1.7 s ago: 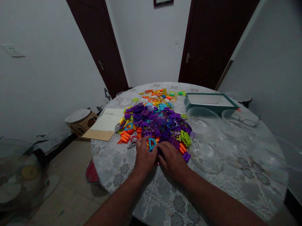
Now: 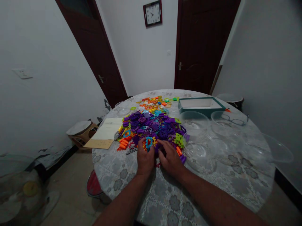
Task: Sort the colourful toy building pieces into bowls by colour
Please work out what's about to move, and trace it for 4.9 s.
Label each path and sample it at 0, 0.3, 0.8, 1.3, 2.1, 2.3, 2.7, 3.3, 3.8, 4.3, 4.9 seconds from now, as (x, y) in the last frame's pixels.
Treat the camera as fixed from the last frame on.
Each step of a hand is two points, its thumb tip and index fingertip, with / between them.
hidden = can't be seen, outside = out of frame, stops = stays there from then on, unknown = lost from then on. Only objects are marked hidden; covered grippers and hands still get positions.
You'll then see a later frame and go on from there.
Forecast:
yellow toothed frame piece: hidden hidden (160, 126) (158, 126) (161, 128) (161, 128) (162, 127) (166, 130) (171, 128) (175, 124) (182, 125)
blue square frame piece: (149, 143) (150, 137) (151, 125) (148, 126) (152, 127) (151, 128) (152, 128) (155, 128) (159, 129) stops
blue solid gear piece: hidden hidden (156, 136) (154, 137) (156, 138) (157, 138) (157, 138) (160, 140) (163, 141) stops
right hand: (161, 152)/(156, 141) (162, 149)/(156, 141) (166, 145)/(163, 136) (164, 145)/(162, 136) (165, 146)/(161, 135) (166, 146)/(161, 135) (166, 146)/(161, 135) (171, 136)/(168, 126) (172, 128)/(171, 124) (179, 128)/(176, 123) (185, 127)/(184, 123)

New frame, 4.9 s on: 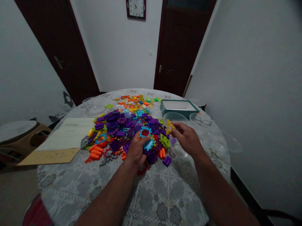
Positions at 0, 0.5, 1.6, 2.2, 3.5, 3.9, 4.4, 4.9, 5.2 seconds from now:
yellow toothed frame piece: (170, 127) (185, 125) (183, 120) hidden (177, 127) stops
blue square frame piece: (145, 132) (144, 132) (146, 133) (153, 138) hidden hidden (220, 147) stops
blue solid gear piece: (149, 144) (148, 143) (152, 143) (159, 150) (157, 144) (157, 144) (161, 147) (159, 146) (170, 139)
left hand: (152, 136)/(147, 132) (151, 135)/(146, 132) (154, 136)/(149, 134) (161, 142)/(157, 138) (160, 142)/(155, 136) (160, 142)/(155, 137) (165, 145)/(159, 138) (160, 139)/(158, 138) (159, 142)/(156, 137)
right hand: (173, 129)/(170, 125) (187, 126)/(187, 126) (186, 121)/(185, 121) (160, 133)/(158, 130) (213, 136)/(213, 135) (213, 137)/(211, 135) (180, 149)/(176, 141) (166, 151)/(161, 148) (180, 146)/(176, 142)

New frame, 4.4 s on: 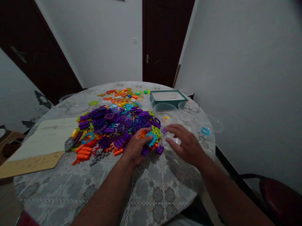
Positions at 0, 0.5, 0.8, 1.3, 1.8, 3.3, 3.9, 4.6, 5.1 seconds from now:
blue solid gear piece: (152, 138) (151, 138) (161, 130) (206, 120) (204, 132) stops
lime green gear piece: hidden hidden (147, 137) (149, 139) (152, 141) (200, 111) (195, 107) (190, 110) (181, 116)
left hand: (155, 136)/(150, 130) (150, 131)/(148, 130) (149, 134)/(146, 130) (152, 135)/(147, 130) (154, 135)/(148, 130) (151, 134)/(146, 127) (151, 133)/(146, 127) (150, 132)/(147, 127) (153, 134)/(149, 128)
right hand: (169, 138)/(165, 130) (156, 142)/(151, 139) (169, 135)/(165, 132) (210, 121)/(210, 122) (160, 145)/(154, 138) (204, 113)/(203, 115) (198, 109)/(196, 110) (195, 110)/(193, 110) (170, 132)/(167, 126)

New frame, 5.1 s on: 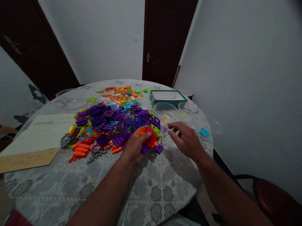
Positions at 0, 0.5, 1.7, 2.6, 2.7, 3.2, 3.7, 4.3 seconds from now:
small red piece: (148, 131) hidden (175, 140) (170, 133) stops
red toothed square piece: (151, 141) (153, 147) (149, 140) (168, 179) (173, 180) (172, 173) (165, 160) (164, 156)
orange lattice square piece: (143, 132) (148, 133) (141, 131) (172, 162) (175, 164) (172, 158) (163, 148) (160, 145)
left hand: (153, 133)/(150, 127) (158, 135)/(157, 131) (150, 129)/(151, 128) (172, 175)/(187, 168) (174, 177)/(187, 169) (172, 170)/(181, 155) (166, 156)/(171, 145) (164, 154)/(169, 142)
right hand: (171, 131)/(168, 125) (156, 141)/(149, 132) (176, 155)/(174, 146) (163, 131)/(163, 133) (162, 130)/(161, 133) (157, 131)/(156, 133) (156, 124)/(156, 128) (174, 119)/(170, 118)

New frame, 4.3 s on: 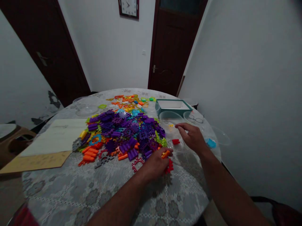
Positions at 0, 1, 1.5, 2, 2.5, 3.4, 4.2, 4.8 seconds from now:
red toothed square piece: (169, 166) (152, 147) (179, 135) hidden hidden hidden (177, 148) (177, 148)
orange lattice square piece: (166, 154) (144, 136) (150, 141) (153, 144) (166, 144) hidden (173, 146) (173, 146)
yellow solid gear piece: hidden hidden hidden hidden (151, 145) (156, 149) (178, 118) (171, 126)
purple ribbed piece: hidden (148, 155) (149, 156) (149, 158) (149, 158) (150, 162) (147, 156) (148, 156)
left hand: (170, 163)/(174, 152) (153, 136)/(151, 131) (147, 131)/(156, 135) (152, 135)/(159, 138) (151, 135)/(159, 135) (160, 138)/(163, 141) (149, 132)/(156, 138) (138, 132)/(152, 137)
right hand: (179, 128)/(175, 127) (157, 151)/(153, 149) (184, 137)/(183, 137) (161, 146)/(156, 138) (174, 146)/(168, 145) (164, 148)/(157, 139) (184, 118)/(182, 118) (147, 162)/(142, 151)

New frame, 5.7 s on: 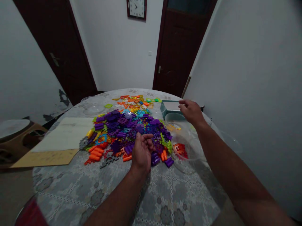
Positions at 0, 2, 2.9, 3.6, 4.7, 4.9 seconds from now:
bunch of orange, grey and blue pieces: (100, 152) (111, 150) (125, 153) (132, 157) stops
left hand: (139, 132)/(151, 136) (113, 144)/(110, 147) (137, 159)/(126, 145) (137, 164)/(134, 149) (134, 160)/(135, 150) (133, 158)/(133, 150)
right hand: (180, 106)/(178, 103) (147, 164)/(138, 161) (146, 164)/(136, 162) (145, 165)/(138, 164) stops

